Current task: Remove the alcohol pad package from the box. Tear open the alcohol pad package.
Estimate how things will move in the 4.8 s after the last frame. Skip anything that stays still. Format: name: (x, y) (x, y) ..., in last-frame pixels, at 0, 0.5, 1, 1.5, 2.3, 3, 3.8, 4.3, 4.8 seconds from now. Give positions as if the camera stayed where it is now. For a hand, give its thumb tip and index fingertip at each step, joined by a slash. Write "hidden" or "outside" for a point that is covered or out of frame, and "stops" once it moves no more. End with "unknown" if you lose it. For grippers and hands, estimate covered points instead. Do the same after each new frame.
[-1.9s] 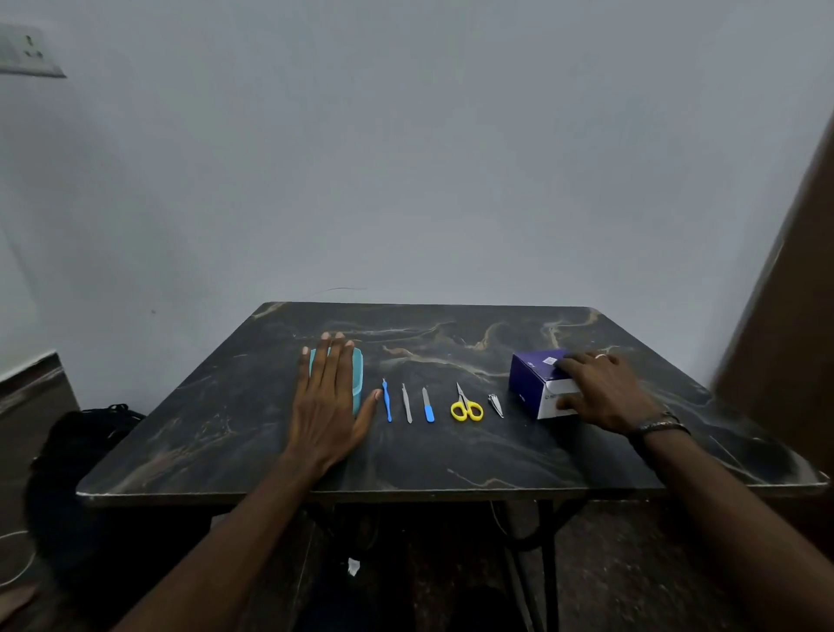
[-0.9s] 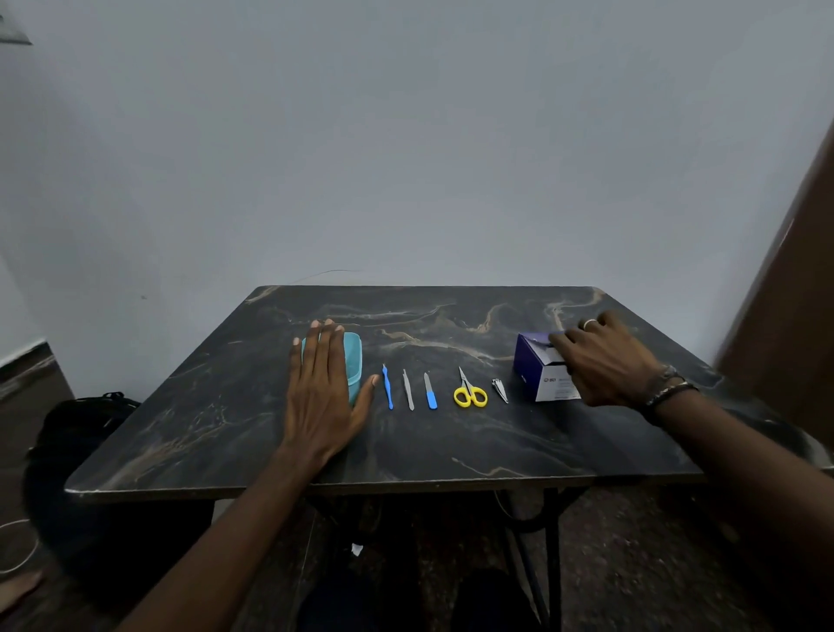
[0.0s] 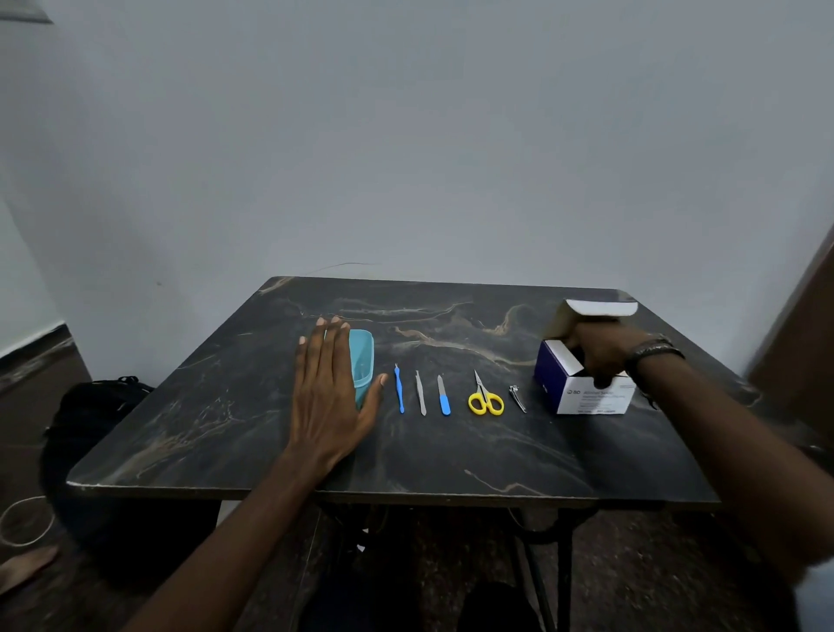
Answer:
printed alcohol pad wrapper: hidden hidden (587, 349) (563, 355) (444, 376) (440, 380) stops
left hand: (380, 376)/(343, 326) (381, 376)/(345, 327) (381, 377)/(345, 328) (381, 377)/(351, 328) (437, 386)/(436, 345) (421, 373)/(439, 359) (413, 382)/(440, 360) (428, 380)/(437, 362) (427, 380)/(436, 360)
right hand: (604, 384)/(577, 366) (603, 373)/(582, 369) (587, 337)/(585, 342) (576, 342)/(577, 351) (455, 389)/(460, 387) (468, 376)/(462, 370) (459, 388)/(449, 387) (458, 387)/(449, 391) (457, 381)/(451, 385)

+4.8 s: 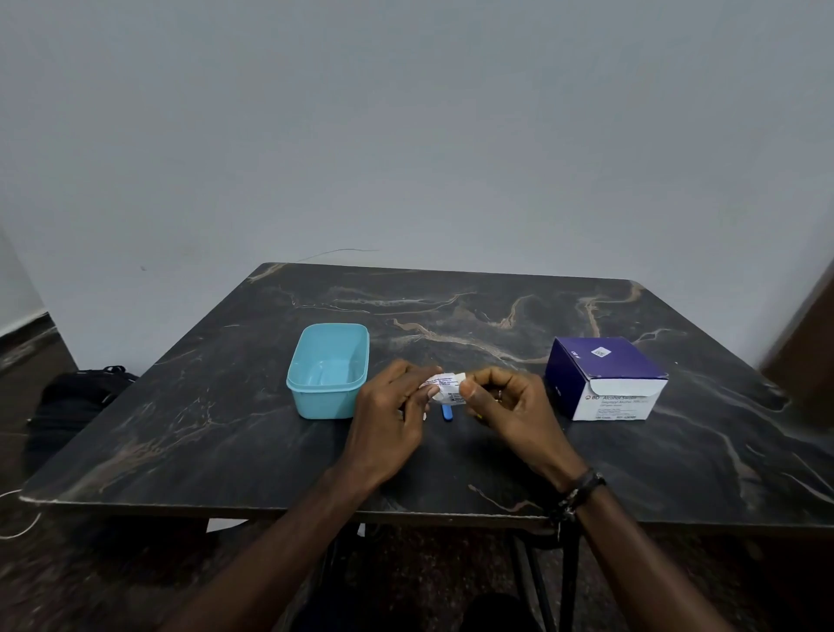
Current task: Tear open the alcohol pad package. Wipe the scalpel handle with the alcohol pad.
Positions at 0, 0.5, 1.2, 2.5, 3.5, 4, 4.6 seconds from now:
printed alcohol pad wrapper: (447, 388) (435, 377) (463, 353) hidden hidden hidden hidden
small white alcohol pad: hidden (476, 373) hidden (489, 299) (483, 320) (468, 325) (470, 314)
blue plastic scalpel handle: hidden hidden hidden (393, 367) (444, 321) (464, 340) (461, 342)
left hand: (428, 383)/(438, 361) (424, 380)/(429, 364) (433, 380)/(427, 360) (391, 393)/(393, 392) (446, 333)/(440, 353) (459, 359)/(459, 370) (458, 359)/(460, 369)
right hand: (462, 386)/(455, 390) (485, 376)/(484, 373) (482, 353)/(479, 362) (498, 298)/(496, 297) (481, 322)/(497, 293) (476, 324)/(471, 324) (487, 314)/(474, 307)

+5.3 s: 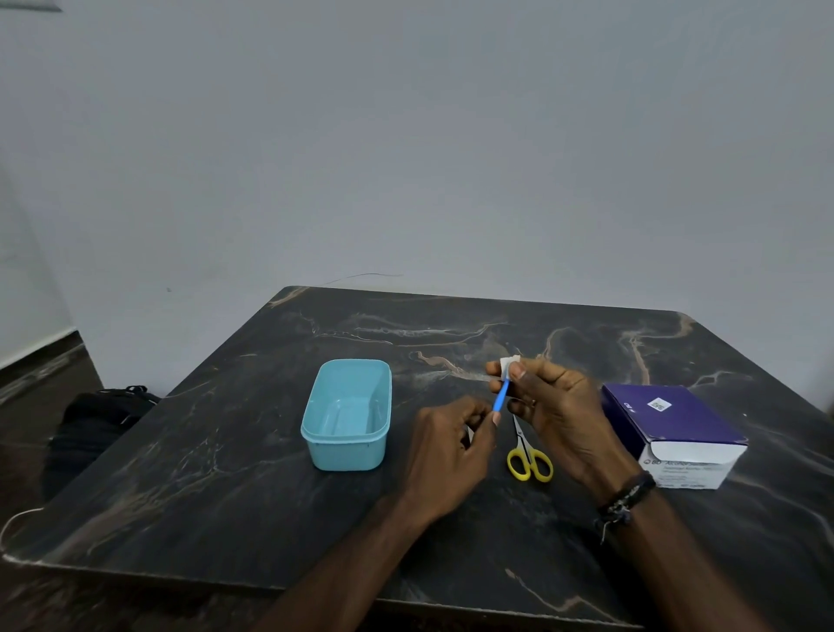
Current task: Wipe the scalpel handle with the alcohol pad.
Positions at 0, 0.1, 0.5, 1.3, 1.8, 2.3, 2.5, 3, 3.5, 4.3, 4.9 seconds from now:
small white alcohol pad: (509, 365) (513, 365) (512, 364) (524, 356) (507, 368) (518, 360) (505, 366) (501, 370) (510, 365) (514, 364) (506, 368)
left hand: (498, 413)/(500, 422) (499, 414)/(501, 421) (496, 414)/(501, 419) (499, 416)/(502, 422) (498, 406)/(508, 424) (501, 407)/(504, 414) (501, 410)/(497, 409) (504, 413)/(499, 408) (505, 417)/(504, 416) (505, 421)/(500, 415) (502, 414)/(483, 403)
right hand: (517, 372)/(498, 366) (522, 369)/(501, 367) (520, 367)/(501, 366) (535, 360)/(515, 357) (516, 371)/(496, 372) (527, 364)/(507, 362) (513, 370)/(494, 368) (509, 376)/(491, 374) (515, 371)/(495, 370) stops

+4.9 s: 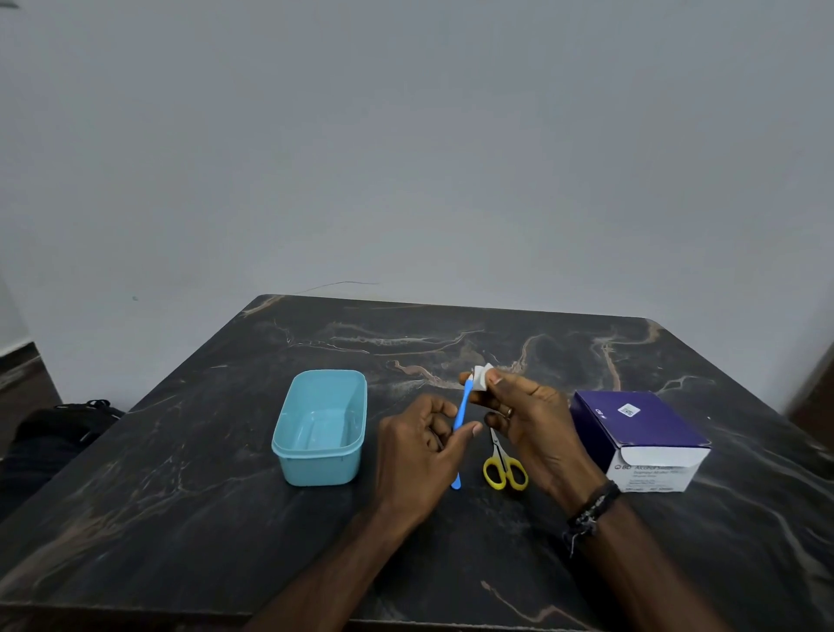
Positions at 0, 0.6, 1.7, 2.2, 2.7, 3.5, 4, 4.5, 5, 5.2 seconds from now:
small white alcohol pad: (481, 377) (475, 379) (472, 382) (477, 379) (462, 405) (446, 422) (447, 421) (454, 414) (467, 387) (474, 381)
blue plastic scalpel handle: (463, 407) (462, 411) (462, 417) (464, 414) (430, 386) (439, 390) (441, 393) (450, 397) (470, 372) (478, 375)
left hand: (477, 424)/(459, 413) (478, 425)/(459, 417) (481, 428)/(460, 412) (478, 423)/(459, 413) (437, 383)/(437, 384) (433, 385)/(443, 401) (439, 387)/(453, 393) (445, 390)/(466, 386) (470, 414)/(473, 409) (469, 417)/(465, 419)
right hand: (491, 376)/(473, 374) (485, 380)/(467, 380) (478, 386)/(462, 385) (481, 380)/(469, 383) (463, 403)/(455, 415) (447, 420)/(435, 422) (443, 420)/(437, 431) (451, 417)/(445, 430) (469, 390)/(453, 395) (476, 384)/(458, 387)

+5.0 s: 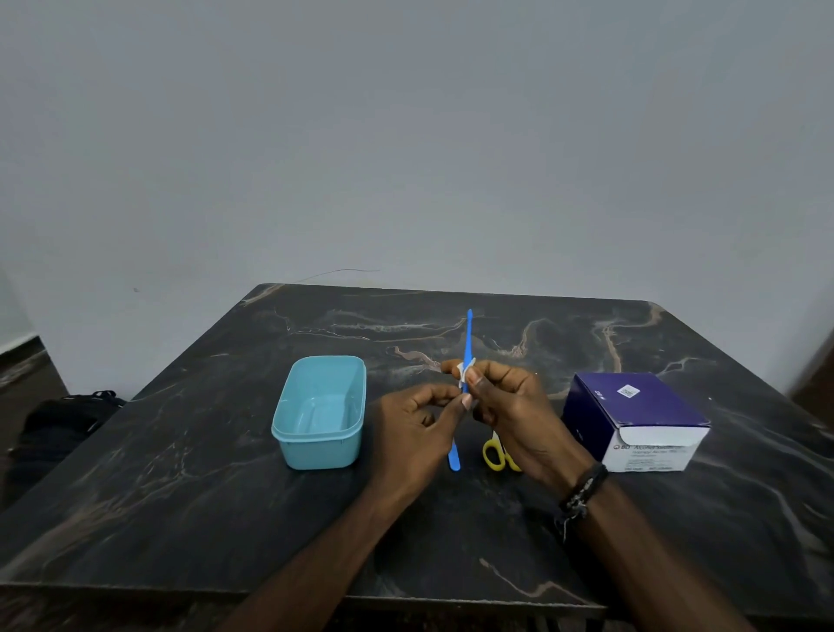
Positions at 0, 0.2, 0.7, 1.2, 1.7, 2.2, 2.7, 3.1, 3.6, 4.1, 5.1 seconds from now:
small white alcohol pad: (465, 370) (472, 364) (459, 379) (457, 381) (471, 364) (496, 354) (446, 407) (446, 421) (443, 436) (452, 415) (454, 410)
blue plastic scalpel handle: (468, 354) (475, 358) (467, 357) (466, 357) (473, 364) (466, 368) (420, 378) (426, 388) (434, 398) (445, 395) (449, 407)
left hand: (468, 396)/(471, 391) (467, 400)/(463, 401) (459, 401)/(454, 404) (456, 401)/(453, 405) (458, 405)/(455, 413) (438, 377)/(441, 383) (407, 358)/(412, 361) (420, 365)/(432, 357) (430, 366)/(439, 367) (441, 374)/(446, 387) (440, 376)/(448, 395)
right hand: (467, 373)/(450, 378) (473, 367)/(456, 370) (460, 377)/(448, 384) (457, 385)/(445, 388) (470, 369)/(458, 375) (492, 356)/(480, 360) (450, 411)/(438, 417) (448, 424)/(440, 425) (438, 436)/(437, 445) (445, 417)/(437, 429) (447, 414)/(440, 424)

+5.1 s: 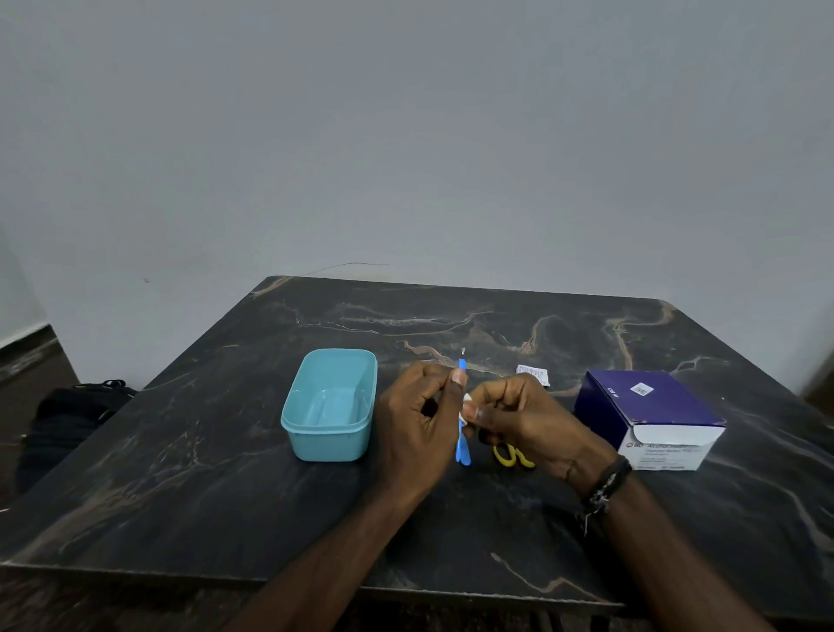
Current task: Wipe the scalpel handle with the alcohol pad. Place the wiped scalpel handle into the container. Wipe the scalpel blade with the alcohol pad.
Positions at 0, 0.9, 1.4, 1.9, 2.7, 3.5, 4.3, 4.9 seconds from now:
small white alcohol pad: (467, 405) (488, 359) (482, 367) (483, 363) (497, 355) (494, 362) (498, 357) (490, 363)
blue plastic scalpel handle: (461, 401) (356, 356) (348, 418) (354, 410) stops
slim silver scalpel blade: (445, 445) (445, 445) (445, 445) (445, 445) (482, 357) (488, 375) (492, 382) (494, 378)
left hand: (452, 371)/(460, 390) (356, 322)/(338, 353) (351, 384)/(347, 360) (434, 369)/(432, 365) (476, 366)/(473, 385) (486, 398)/(480, 373) (490, 403)/(484, 376) (484, 400)/(493, 380)
right hand: (460, 408)/(452, 418) (491, 363)/(477, 356) (487, 364)/(474, 366) (488, 362)/(478, 357) (503, 355)/(496, 350) (497, 362)/(489, 359) (505, 354)/(501, 353) (496, 362)/(487, 370)

